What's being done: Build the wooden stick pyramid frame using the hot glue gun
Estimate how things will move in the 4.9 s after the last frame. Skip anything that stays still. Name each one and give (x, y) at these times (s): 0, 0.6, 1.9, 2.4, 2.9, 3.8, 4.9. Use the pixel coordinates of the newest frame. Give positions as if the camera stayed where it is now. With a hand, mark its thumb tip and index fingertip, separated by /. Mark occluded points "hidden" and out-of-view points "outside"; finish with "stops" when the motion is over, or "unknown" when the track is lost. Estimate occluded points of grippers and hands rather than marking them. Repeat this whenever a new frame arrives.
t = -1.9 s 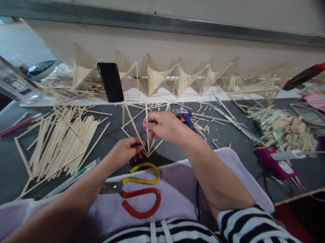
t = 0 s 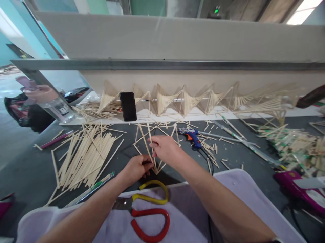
left hand: (154, 165)/(155, 167) (155, 159)/(153, 168) (156, 159)/(152, 166) (155, 160)/(151, 167) (150, 157)/(147, 165) (148, 134)/(143, 143) (147, 133)/(143, 143)
right hand: (152, 144)/(147, 145) (149, 144)/(145, 146) (148, 146)/(145, 151) (146, 145)/(144, 151) (146, 146)/(144, 150) (146, 153)/(147, 150) (147, 151)/(144, 150)

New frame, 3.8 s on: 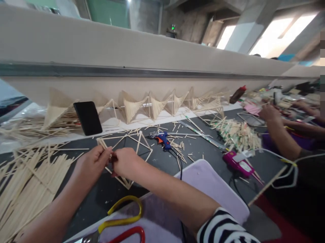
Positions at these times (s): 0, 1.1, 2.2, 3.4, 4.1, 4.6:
blue hot glue gun: (162, 138) (162, 138) (160, 138) (143, 107) (129, 125) (130, 128)
left hand: (111, 149)/(107, 160) (109, 149)/(107, 160) (108, 149)/(109, 157) stops
right hand: (113, 171)/(113, 167) (114, 168)/(111, 167) (164, 138)/(165, 137) (138, 128)/(138, 115) (132, 139)/(125, 130) (129, 138)/(124, 129)

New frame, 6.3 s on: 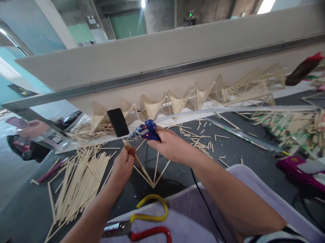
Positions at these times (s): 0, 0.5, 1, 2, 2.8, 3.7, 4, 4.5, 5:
wooden stick pyramid frame: (150, 157) (150, 154) (150, 154) (150, 156) (149, 158) (150, 159) (150, 160) (142, 160) (152, 153)
single wooden stick: (140, 164) (140, 162) (140, 161) (141, 163) (139, 162) (141, 164) (141, 167) (133, 165) (136, 156)
blue hot glue gun: (147, 131) (178, 119) (182, 131) stops
left hand: (134, 149)/(135, 152) (136, 148)/(135, 154) (136, 149)/(136, 154) (135, 149)/(134, 157) (130, 148)/(136, 149) (137, 152)/(140, 157) (137, 152)/(140, 156) (133, 150)/(134, 155) (136, 142)/(137, 150)
right hand: (150, 139)/(146, 132) (176, 120)/(176, 125) (186, 124)/(188, 129) (149, 176)/(149, 181) (149, 175)/(147, 178) (148, 176)/(149, 179) (158, 188)/(159, 187) (182, 136)/(181, 139) (174, 154)/(168, 157)

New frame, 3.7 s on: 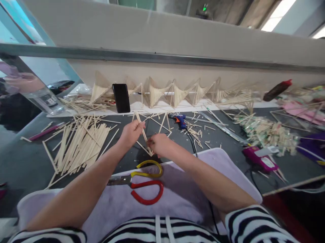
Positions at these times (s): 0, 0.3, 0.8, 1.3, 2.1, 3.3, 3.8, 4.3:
single wooden stick: (145, 134) (145, 136) (140, 133) (142, 127) stops
blue hot glue gun: (179, 120) (179, 120) (179, 120) (179, 120) (179, 118) (175, 109) (173, 114) (171, 115)
left hand: (144, 123)/(144, 128) (144, 123)/(144, 128) (142, 119)/(141, 125) (144, 115)/(142, 122) (147, 119)/(143, 124) stops
right hand: (150, 145)/(149, 148) (158, 152)/(158, 153) (184, 116)/(182, 120) (174, 130)/(168, 133) (182, 118)/(186, 122) (172, 115)/(169, 110) (167, 117)/(167, 117) (165, 118)/(165, 119)

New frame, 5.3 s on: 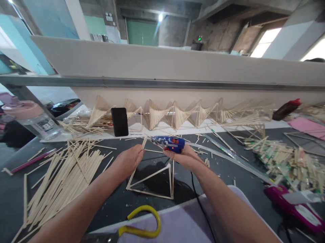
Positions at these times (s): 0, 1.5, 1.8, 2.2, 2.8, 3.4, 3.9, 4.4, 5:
wooden stick pyramid frame: (152, 169) (152, 164) (154, 164) (153, 164) (150, 167) (147, 169) (146, 167) (140, 162) (138, 161)
single wooden stick: (137, 163) (136, 160) (138, 161) (137, 161) (135, 165) (130, 170) (127, 169) (126, 166) (125, 166)
blue hot glue gun: (172, 143) (184, 137) (182, 142) (180, 144) (171, 144) stops
left hand: (144, 152)/(142, 156) (141, 148)/(136, 154) (144, 151)/(136, 157) (146, 156)/(142, 160) (144, 162)/(139, 165) (136, 175)/(133, 174) (126, 190)/(128, 186) (128, 189)/(131, 187) (129, 186)/(130, 183)
right hand: (164, 152)/(164, 149) (180, 137)/(179, 142) (177, 140)/(177, 145) (177, 140)/(175, 146) (166, 136)/(167, 146) (175, 190)/(164, 178) (168, 178)/(163, 177) (164, 167)/(163, 160) (133, 192)/(130, 190)

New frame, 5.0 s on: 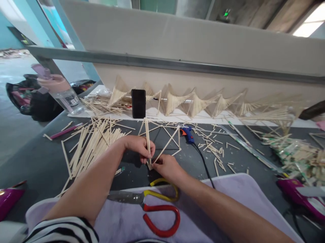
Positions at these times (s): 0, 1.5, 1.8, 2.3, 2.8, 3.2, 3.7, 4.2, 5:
wooden stick pyramid frame: (159, 140) (164, 142) (163, 141) (163, 141) (164, 141) (166, 140) (168, 140) (167, 143) (167, 143)
single wooden stick: (148, 143) (155, 144) (156, 145) (155, 145) (155, 146) (158, 144) stops
blue hot glue gun: (187, 132) (187, 132) (187, 132) (187, 132) (187, 132) (186, 129) (192, 125) (202, 109) (177, 126)
left hand: (153, 159)/(153, 158) (151, 123)/(150, 122) (151, 123)/(151, 119) (147, 127)/(147, 126) (149, 126)/(150, 124) (149, 127)/(150, 123) (149, 129)/(151, 124) (146, 109)/(144, 110) (153, 136)/(154, 132)
right hand: (153, 165)/(150, 164) (163, 166)/(160, 166) (163, 166)/(160, 165) (163, 166)/(160, 164) (169, 166)/(166, 166) (186, 135)/(189, 131) (192, 126)/(191, 128) (203, 112)/(199, 110) (176, 137)/(170, 132)

